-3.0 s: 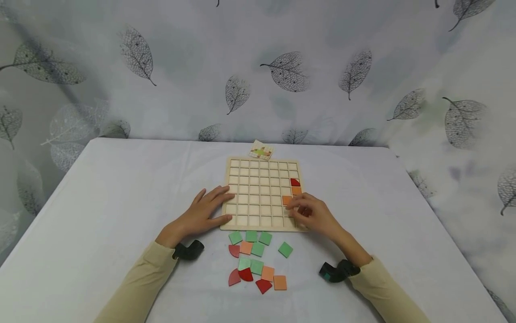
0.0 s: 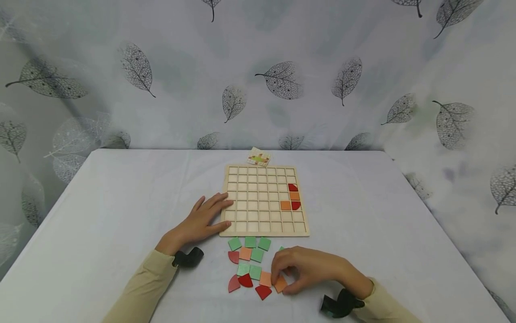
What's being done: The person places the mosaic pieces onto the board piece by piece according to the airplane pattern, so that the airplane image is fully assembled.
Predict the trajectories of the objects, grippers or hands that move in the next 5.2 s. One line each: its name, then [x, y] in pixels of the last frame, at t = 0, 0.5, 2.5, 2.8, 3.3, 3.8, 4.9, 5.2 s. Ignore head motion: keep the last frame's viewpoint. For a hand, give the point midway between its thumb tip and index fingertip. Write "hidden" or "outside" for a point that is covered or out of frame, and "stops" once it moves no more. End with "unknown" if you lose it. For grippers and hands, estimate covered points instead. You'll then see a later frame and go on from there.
orange square tile: [281, 284] [282, 272] [284, 213] [284, 206] [286, 198] stops
right hand: [280, 291] [281, 278] [287, 216] [289, 211] [288, 202] stops

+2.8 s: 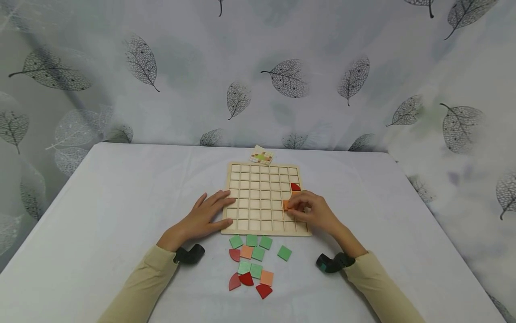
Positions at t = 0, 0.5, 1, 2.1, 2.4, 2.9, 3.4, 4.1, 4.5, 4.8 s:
orange square tile: [288, 205] [289, 198] stops
right hand: [292, 211] [291, 202] [288, 199] [290, 199] [290, 200] [290, 205] [287, 219] [287, 244] [289, 252] [288, 253]

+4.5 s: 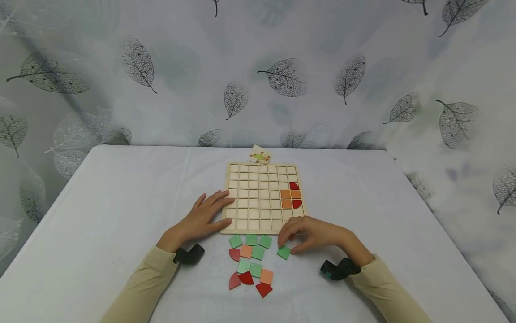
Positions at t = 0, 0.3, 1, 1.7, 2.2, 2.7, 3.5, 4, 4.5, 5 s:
green square tile: [284, 252] [282, 251] [282, 245] [280, 229] [279, 219] [279, 208] [275, 203] stops
right hand: [288, 251] [287, 251] [288, 248] [287, 233] [286, 224] [284, 214] [280, 208] [280, 208] [277, 210] [271, 224]

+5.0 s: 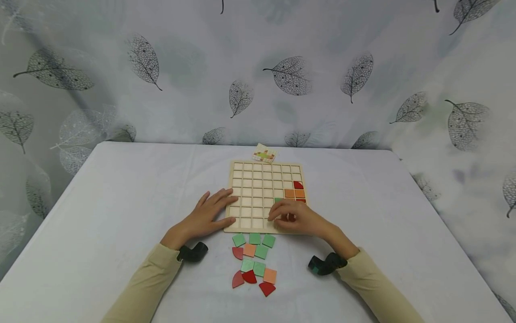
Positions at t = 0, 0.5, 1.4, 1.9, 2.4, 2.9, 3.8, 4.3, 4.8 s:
green square tile: [269, 240] [269, 240] [269, 240] [268, 238] [270, 230] [274, 222] [277, 205] [278, 197] [279, 194]
right hand: [275, 223] [272, 241] [271, 243] [270, 241] [273, 233] [277, 224] [280, 208] [281, 199] [282, 196]

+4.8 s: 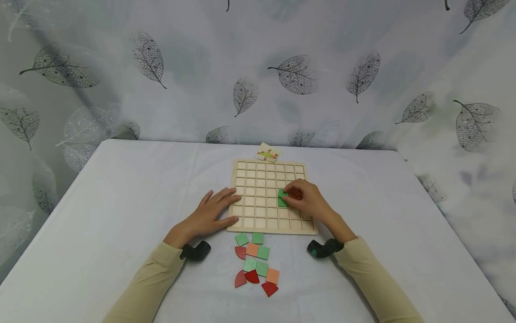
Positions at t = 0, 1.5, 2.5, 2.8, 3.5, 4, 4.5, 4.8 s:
right hand: [285, 196] [285, 196] [270, 210] [264, 220] [262, 236] [262, 242] [265, 245] [265, 244]

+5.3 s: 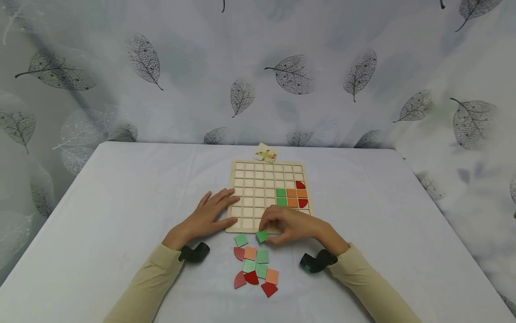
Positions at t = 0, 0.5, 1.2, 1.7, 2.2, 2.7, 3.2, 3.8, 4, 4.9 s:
green square tile: [262, 236] [266, 227] [271, 209] [273, 199] [273, 194] stops
right hand: [265, 238] [270, 229] [273, 211] [276, 202] [275, 196] [274, 195] [273, 195] [275, 196] [276, 197] [272, 210]

